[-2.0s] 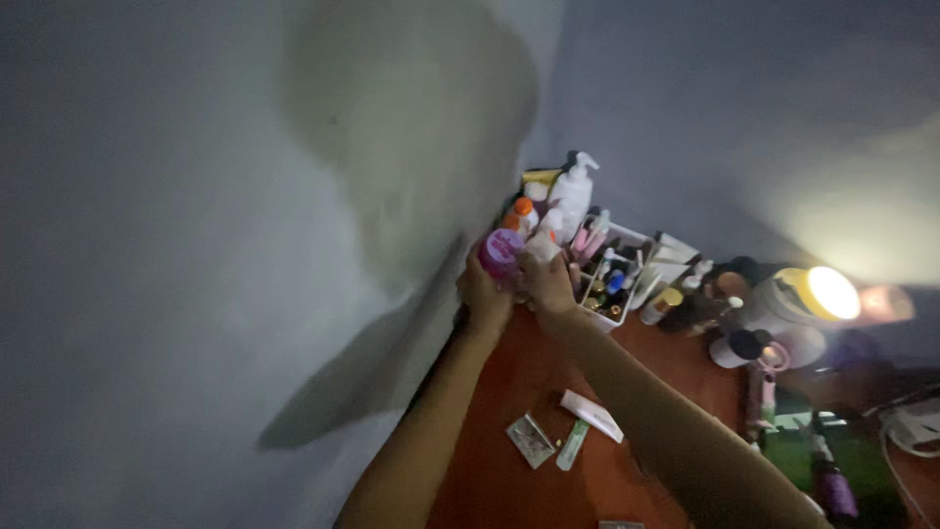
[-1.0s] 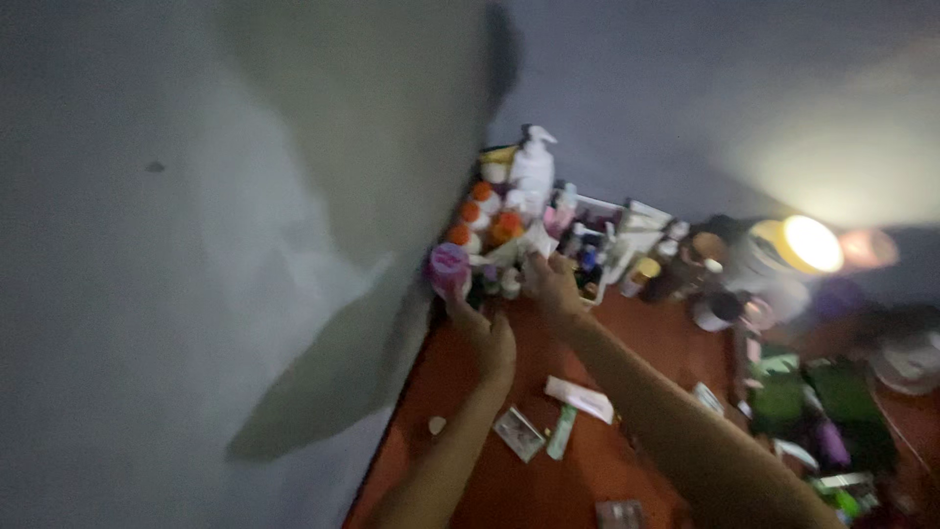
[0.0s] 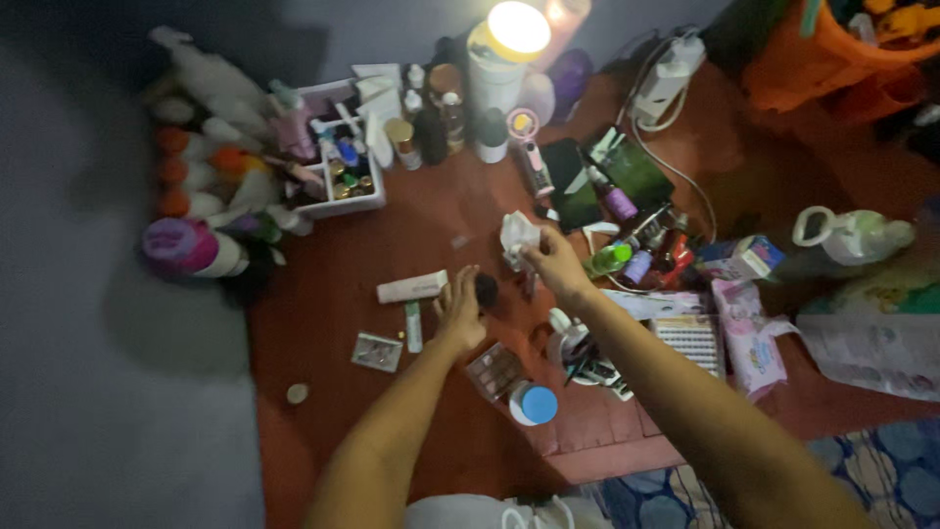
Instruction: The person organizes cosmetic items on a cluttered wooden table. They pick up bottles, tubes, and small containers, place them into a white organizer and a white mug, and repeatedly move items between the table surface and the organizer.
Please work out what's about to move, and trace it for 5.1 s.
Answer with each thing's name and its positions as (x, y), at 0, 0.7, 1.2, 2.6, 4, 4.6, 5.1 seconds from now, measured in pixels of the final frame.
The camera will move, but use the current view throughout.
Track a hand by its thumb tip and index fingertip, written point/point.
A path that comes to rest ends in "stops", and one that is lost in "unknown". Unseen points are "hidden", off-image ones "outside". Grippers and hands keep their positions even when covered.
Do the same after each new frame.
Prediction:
white wipe: (517, 237) (476, 155) (370, 94) (240, 162) hidden (153, 230) (166, 222)
small black jar: (483, 289) (478, 194) (402, 180) (295, 210) (132, 215) (116, 248) (132, 240)
left hand: (484, 320)/(473, 268) (503, 191)/(462, 151) (448, 137)/(425, 66) (347, 178)/(295, 130) (205, 219)/(120, 183) (222, 281)/(190, 265) (227, 301)/(205, 287)
right hand: (524, 250)/(523, 243) (499, 163)/(474, 140) (404, 145)/(383, 77) (315, 203)/(261, 179) (226, 220)/(168, 177) (157, 257)/(155, 205) (175, 253)/(163, 192)

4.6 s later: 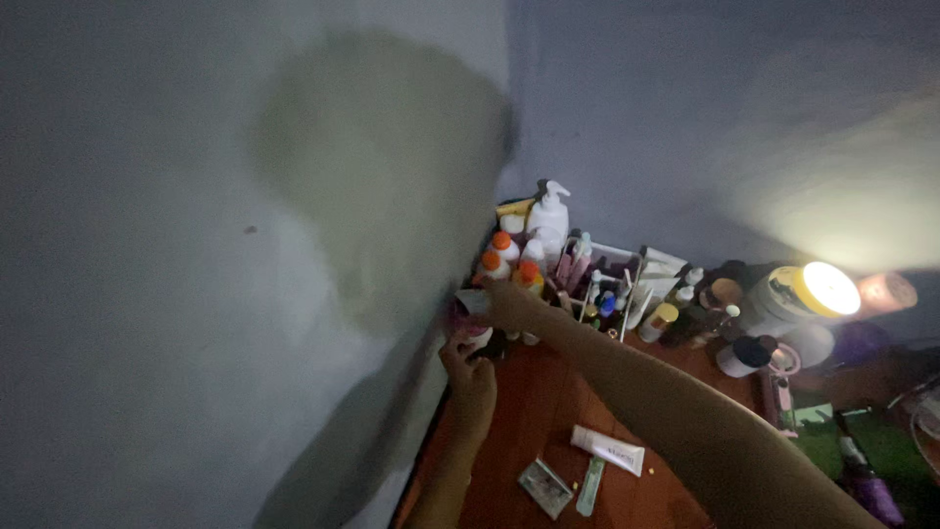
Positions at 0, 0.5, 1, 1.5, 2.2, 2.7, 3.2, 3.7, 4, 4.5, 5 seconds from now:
white wipe: (473, 303) (480, 300) (587, 318) (736, 490) (884, 422) (938, 461) (836, 391) (740, 455) (654, 406) hidden hidden
pale pink tube: (608, 450) (608, 450) (608, 450) (610, 473) (771, 423) outside (801, 318) (653, 394) (613, 415) (534, 337) (533, 296)
left hand: (484, 362)/(469, 336) (482, 381)/(469, 358) (564, 401)/(568, 381) (579, 477)/(606, 454) (743, 418)/(762, 410) (891, 351)/(915, 316) (782, 330)/(809, 330) (624, 375)/(646, 392) (573, 388)/(597, 404) (494, 413)/(503, 411) (520, 356)/(521, 348)
right hand: (468, 324)/(480, 285) (476, 326)/(487, 279) (591, 326)/(593, 310) (739, 498)/(730, 486) (883, 440)/(886, 415) outside (836, 439)/(859, 391) (766, 460)/(747, 426) (644, 418)/(635, 393) (543, 341)/(541, 332) (565, 296)/(552, 282)

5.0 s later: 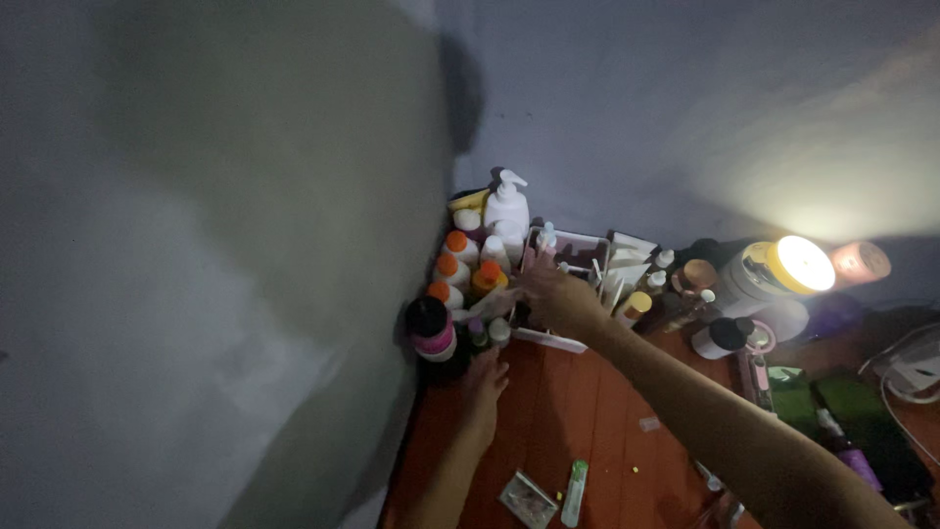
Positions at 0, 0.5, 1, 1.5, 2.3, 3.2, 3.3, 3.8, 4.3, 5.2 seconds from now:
pale pink tube: (496, 303) (491, 302) (593, 250) (687, 242) (643, 269) (633, 270) stops
slim green and white packet: (574, 494) (574, 494) (574, 494) (574, 494) (574, 494) (574, 494) (574, 494) (574, 494) (574, 494) (582, 512)
left hand: (491, 363)/(493, 351) (509, 343)/(502, 336) (548, 356)/(546, 350) (658, 286)/(651, 265) (636, 284)/(638, 278) (636, 311)/(628, 279) (634, 315)/(627, 286) (641, 331)/(639, 304) (581, 432)/(584, 415) outside/(543, 523)
right hand: (532, 298)/(516, 284) (527, 327)/(513, 299) (622, 275)/(618, 253) (721, 234)/(718, 216) (667, 268)/(660, 261) (664, 266)/(659, 257) (667, 262)/(658, 257) (686, 317)/(679, 306) (630, 430)/(622, 409) (598, 502)/(589, 486)

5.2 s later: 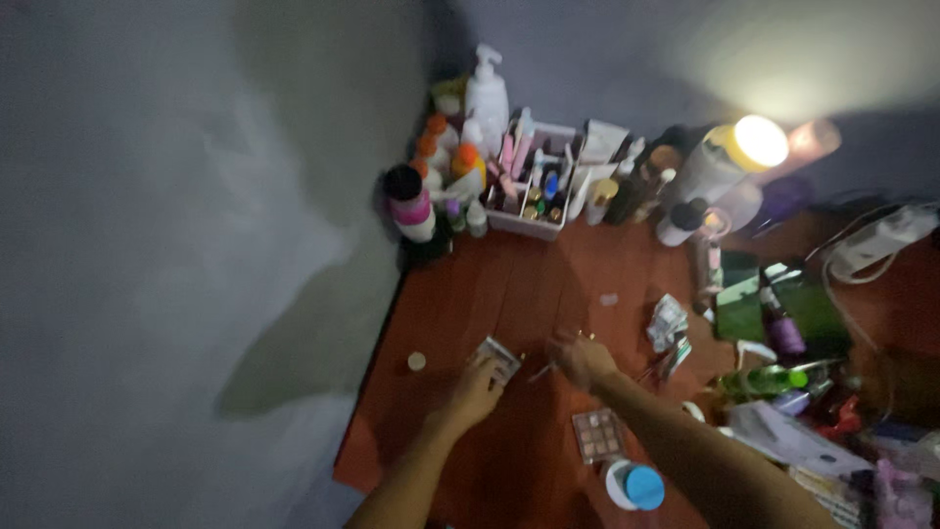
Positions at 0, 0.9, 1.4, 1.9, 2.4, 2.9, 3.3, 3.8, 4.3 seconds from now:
slim green and white packet: (543, 370) (535, 176) (529, 173) hidden hidden hidden hidden hidden hidden
small clear plastic case: (498, 359) (500, 370) (500, 370) (500, 370) (500, 370) (500, 370) (497, 381) (479, 376) (484, 374)
eyeshadow palette: (598, 435) (598, 435) (598, 435) (598, 435) (598, 435) (598, 435) (598, 435) (580, 439) (582, 359)
left hand: (503, 383)/(505, 369) (493, 244)/(497, 241) (490, 262)/(494, 260) (499, 262)/(501, 261) (504, 246)/(506, 245) (521, 327)/(518, 321) (485, 402)/(500, 386) (502, 403)/(514, 398) (551, 319)/(569, 334)
right hand: (555, 357)/(549, 347) (560, 154)/(554, 155) (533, 150)/(536, 149) (526, 172)/(520, 165) (526, 166)/(516, 158) (535, 288)/(533, 282) (597, 355)/(590, 349) (587, 471)/(580, 398) (589, 352)/(591, 336)

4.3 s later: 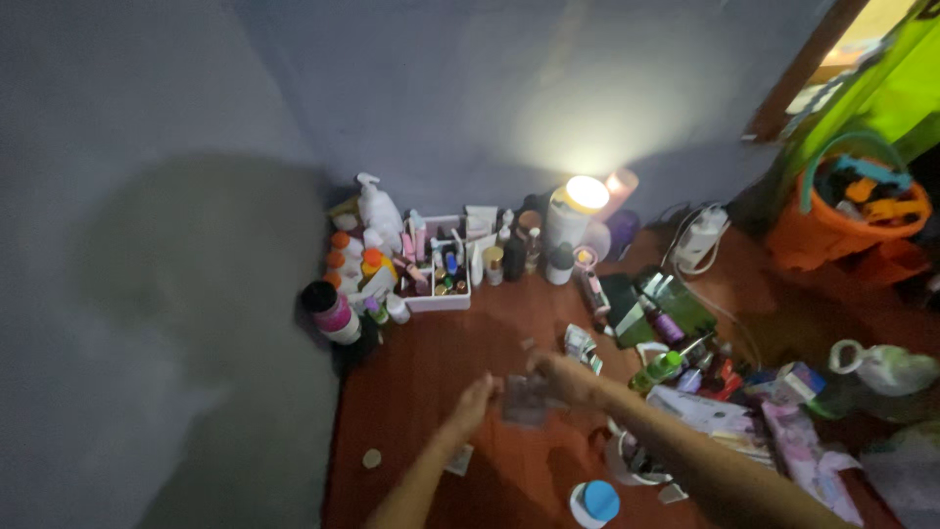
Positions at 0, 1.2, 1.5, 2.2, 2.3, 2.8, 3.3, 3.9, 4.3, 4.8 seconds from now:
white wipe: hidden hidden hidden (482, 242) (475, 227) hidden hidden (458, 209) (598, 260) hidden
eyeshadow palette: (524, 401) (505, 311) (497, 309) (480, 282) (468, 263) (434, 238) hidden hidden hidden hidden
left hand: (487, 376)/(508, 383) (469, 281)/(521, 258) (474, 285)/(530, 273) (432, 248)/(476, 249) (412, 244)/(436, 236) (356, 251)/(377, 250) (368, 248)/(385, 245) (398, 227)/(420, 222) (498, 238)/(519, 235) (588, 319)/(600, 319)
right hand: (527, 392)/(525, 378) (529, 363)/(509, 310) (521, 348)/(514, 289) (496, 255)/(483, 248) (478, 238)/(470, 235) (433, 222)/(439, 216) (428, 248)/(430, 247) (471, 210)/(458, 205) (600, 274)/(593, 258) (673, 367)/(660, 347)

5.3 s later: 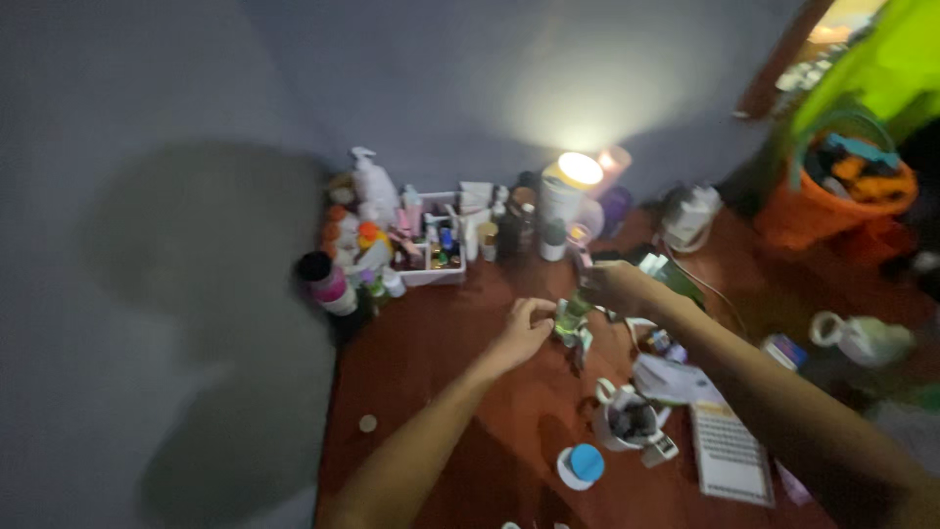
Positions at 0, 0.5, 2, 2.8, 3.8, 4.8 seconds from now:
white wipe: hidden hidden (516, 263) (620, 348) (595, 339) (504, 283)
green bottle: (571, 314) (400, 271) (374, 289) stops
small blue-lidded jar: (586, 463) (586, 463) (586, 463) (577, 462) (566, 423) (566, 423)
round white jar: (573, 470) (573, 470) (573, 470) (568, 475) (570, 461) (507, 301)
left hand: (546, 321)/(548, 309) (410, 298)/(407, 289) (511, 285)/(511, 272) (559, 501)/(567, 431) (567, 500)/(566, 434) (530, 315)/(510, 282)
right hand: (587, 298)/(587, 291) (402, 265)/(402, 251) (516, 276)/(505, 254) (619, 361)/(605, 337) (601, 352)/(582, 333) (524, 284)/(504, 268)

